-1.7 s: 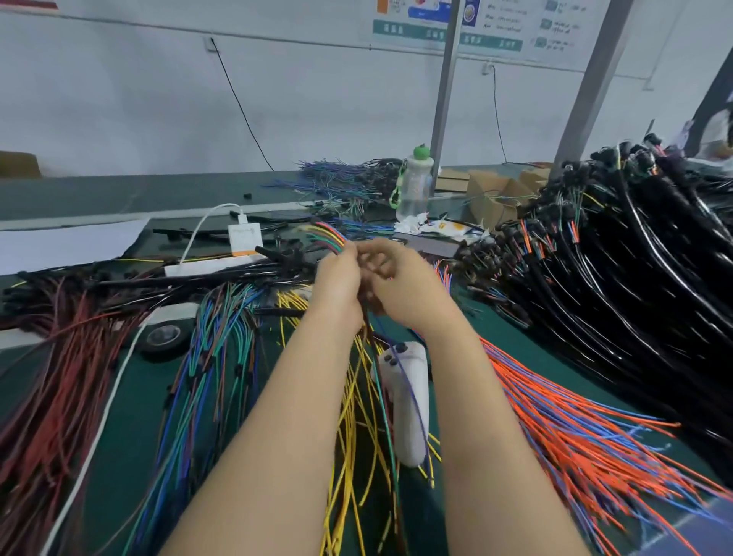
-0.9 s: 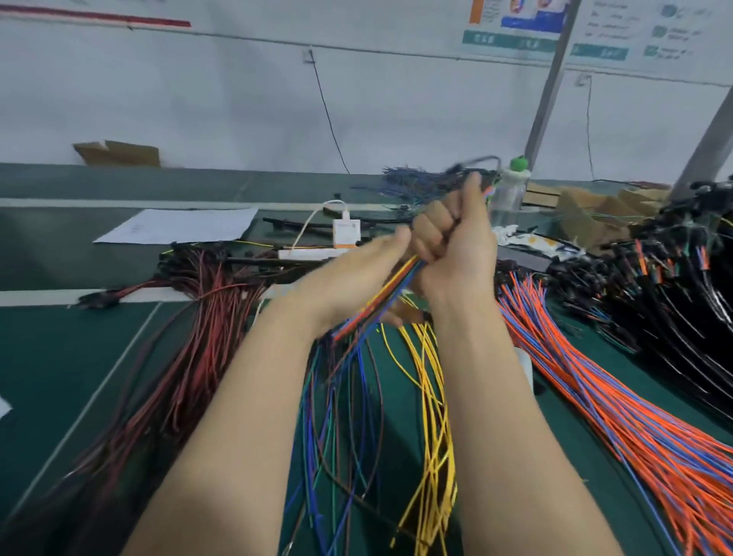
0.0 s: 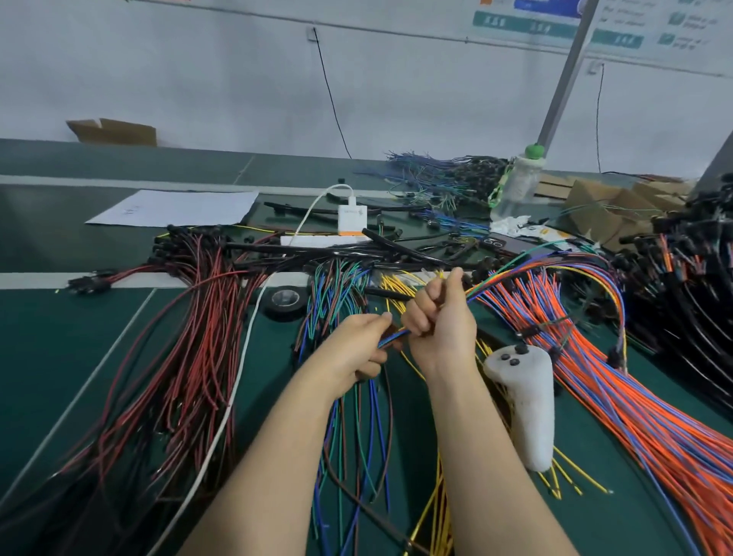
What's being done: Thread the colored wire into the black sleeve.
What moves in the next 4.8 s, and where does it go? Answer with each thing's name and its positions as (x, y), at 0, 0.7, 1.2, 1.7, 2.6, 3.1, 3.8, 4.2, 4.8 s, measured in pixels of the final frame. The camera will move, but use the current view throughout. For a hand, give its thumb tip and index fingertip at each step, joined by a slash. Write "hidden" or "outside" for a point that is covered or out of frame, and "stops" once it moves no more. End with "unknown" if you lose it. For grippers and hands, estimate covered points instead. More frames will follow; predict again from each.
multicolored wire bundle: (481, 287) (530, 307) (541, 311) (540, 313) (531, 308) (532, 322) (521, 326) stops
left hand: (390, 315)/(399, 336) (403, 325)/(409, 325) (397, 320)/(405, 325) (384, 302)/(386, 314) (410, 318)/(412, 325) (417, 332)/(426, 318) (408, 317)/(425, 314) (410, 312)/(427, 315) (415, 313)/(425, 322)
right hand: (455, 267)/(436, 297) (516, 281)/(491, 304) (527, 288)/(502, 306) (527, 287)/(499, 307) (506, 279)/(487, 302) (502, 290)/(486, 307) (487, 298)/(480, 310) (477, 297)/(473, 309) (477, 301)/(470, 312)

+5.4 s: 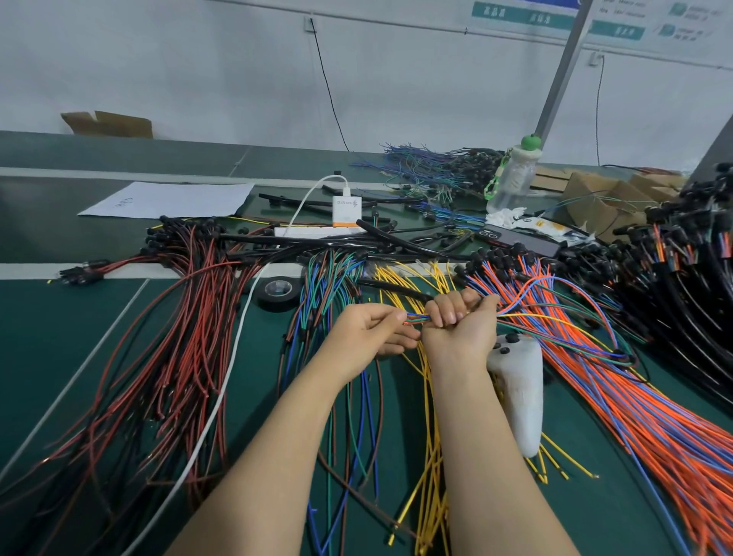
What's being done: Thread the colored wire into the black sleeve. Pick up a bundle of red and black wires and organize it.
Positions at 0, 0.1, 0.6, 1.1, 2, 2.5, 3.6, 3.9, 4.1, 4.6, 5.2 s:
left hand: (405, 312)/(417, 320) (404, 313)/(416, 320) (403, 311)/(413, 320) (405, 300)/(427, 298) (400, 300)/(414, 305) (402, 299)/(418, 299) (412, 308)/(418, 308) (410, 313)/(415, 316) (411, 305)/(411, 315) (370, 267)/(402, 272) (406, 288)/(421, 298)
right hand: (494, 288)/(469, 300) (495, 289)/(469, 301) (490, 279)/(464, 296) (478, 282)/(468, 299) (486, 288)/(469, 298) (480, 285)/(468, 300) (492, 288)/(476, 297) (498, 291)/(474, 301) (495, 295)/(474, 303) (478, 279)/(454, 294) (493, 279)/(467, 294)

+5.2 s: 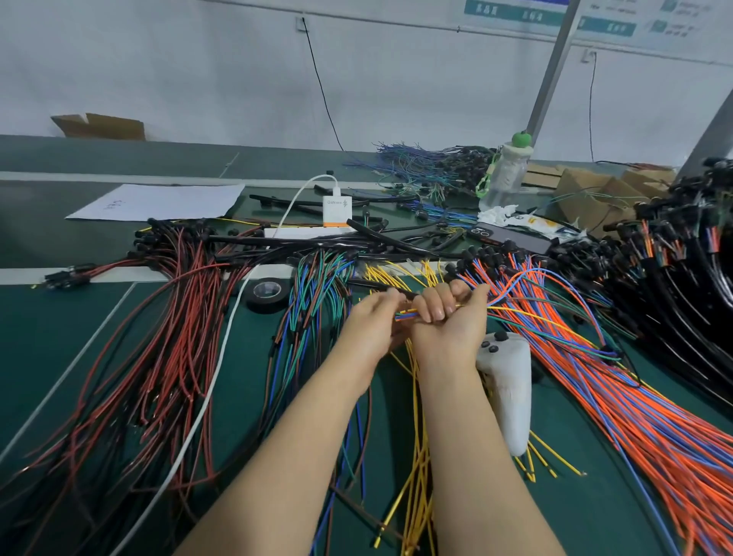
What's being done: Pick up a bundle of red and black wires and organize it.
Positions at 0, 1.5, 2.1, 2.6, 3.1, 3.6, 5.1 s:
multicolored wire bundle: (504, 310) (477, 313) (502, 311) (524, 308) (482, 294) (468, 294) (517, 315)
black sleeve tube: (378, 285) (378, 285) (362, 280) (403, 201) (310, 300) (250, 257) (291, 316)
left hand: (395, 288)/(411, 297) (347, 274)/(386, 278) (418, 302)/(434, 283) (383, 214)/(388, 202) (311, 301)/(310, 314) (395, 275)/(402, 292) (400, 304)/(410, 309)
right hand: (482, 277)/(455, 293) (445, 279)/(420, 299) unknown

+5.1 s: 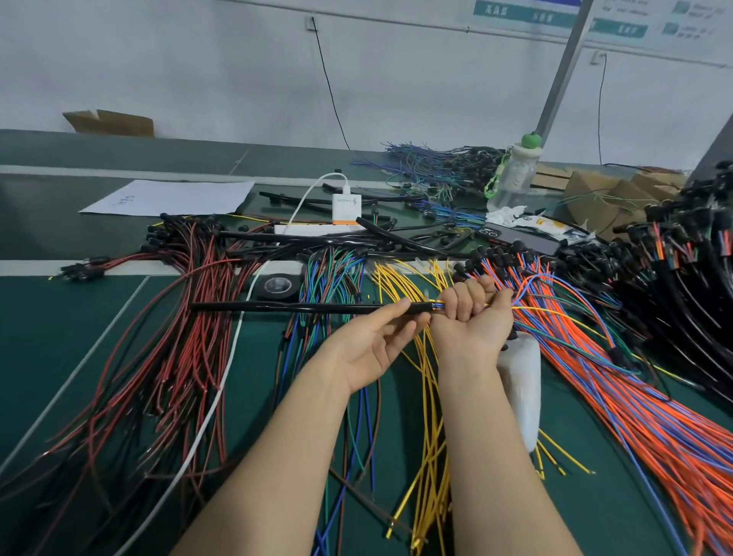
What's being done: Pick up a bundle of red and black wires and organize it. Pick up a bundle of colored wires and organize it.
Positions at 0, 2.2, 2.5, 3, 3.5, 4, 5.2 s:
multicolored wire bundle: (527, 314) (526, 317) (526, 317) (531, 320) (528, 319) (529, 319) (443, 293)
black sleeve tube: (312, 307) (295, 302) (294, 300) (299, 299) (301, 302) (301, 305) (271, 309)
left hand: (411, 301)/(420, 306) (424, 302)/(436, 301) (413, 297)/(413, 290) (415, 305)/(416, 301) (418, 303)/(420, 301) (420, 300)/(423, 299) (391, 286)/(396, 285)
right hand: (506, 281)/(484, 283) (502, 292)/(484, 288) (501, 290)/(483, 287) (507, 292)/(488, 289) (503, 289)/(484, 289) (508, 288)/(485, 287) (454, 260)/(447, 278)

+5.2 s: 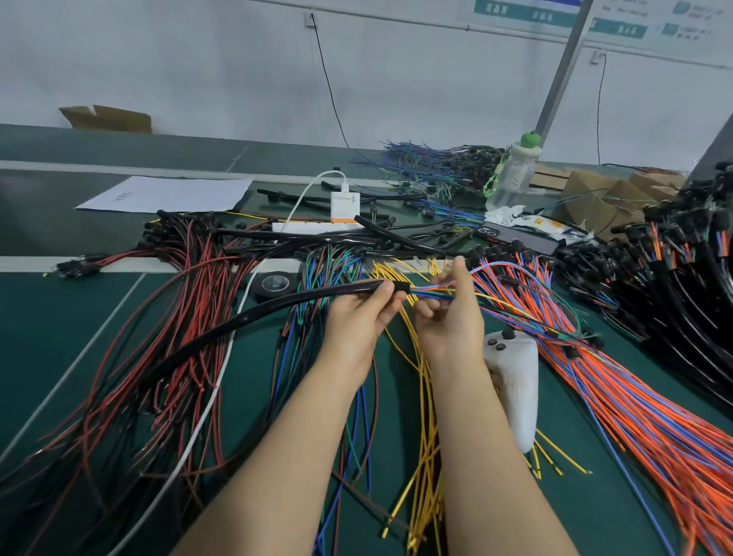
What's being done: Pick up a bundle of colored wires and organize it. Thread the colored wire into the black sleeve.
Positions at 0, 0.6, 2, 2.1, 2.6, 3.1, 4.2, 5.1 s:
multicolored wire bundle: (441, 292) (434, 298) (421, 286) (429, 292) (418, 282) (396, 272) (388, 272) (412, 276)
black sleeve tube: (268, 307) (274, 306) (261, 299) (274, 301) (256, 306) (234, 320) (228, 333) (243, 308)
left hand: (389, 285)/(394, 283) (399, 290)/(405, 289) (383, 277)/(389, 278) (395, 284)/(405, 286) (376, 275)/(383, 276) (362, 272)/(368, 274) (360, 270)/(365, 269) (348, 261)/(364, 262)
right hand: (452, 259)/(446, 277) (454, 265)/(442, 283) (469, 265)/(446, 287) (451, 263)/(430, 287) (444, 257)/(409, 268) (423, 259)/(415, 260) (429, 258)/(418, 263) (445, 263)/(430, 275)

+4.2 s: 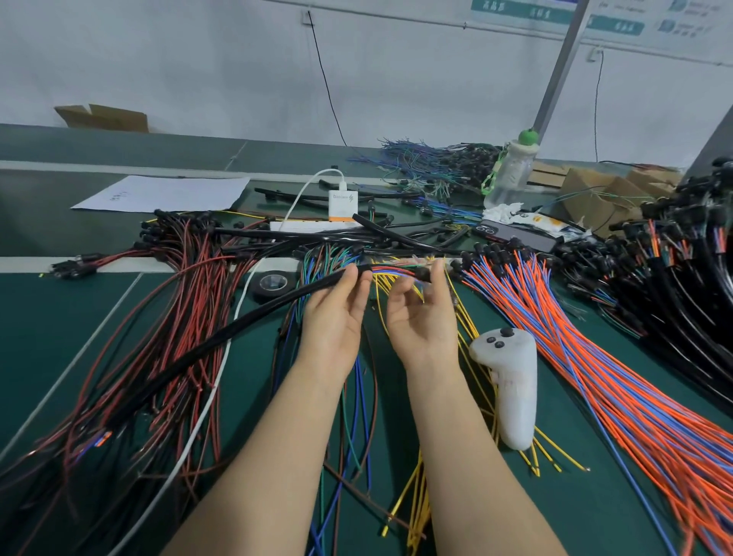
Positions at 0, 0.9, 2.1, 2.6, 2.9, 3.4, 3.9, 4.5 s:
multicolored wire bundle: (387, 271) (410, 274) (419, 286) (451, 268) (468, 237) hidden hidden hidden
black sleeve tube: (227, 332) (241, 307) (263, 304) (370, 259) (430, 231) (604, 285) outside hidden
left hand: (359, 268)/(364, 267) (346, 260)/(362, 260) (361, 266)/(381, 268) (360, 249)/(352, 279) (425, 205)/(400, 244) outside outside/(714, 297) (383, 194)/(392, 190)
right hand: (428, 256)/(417, 261) (443, 261)/(429, 273) (439, 262)/(421, 273) (470, 253)/(455, 259) (485, 212)/(475, 222) outside outside (396, 217)/(388, 211)

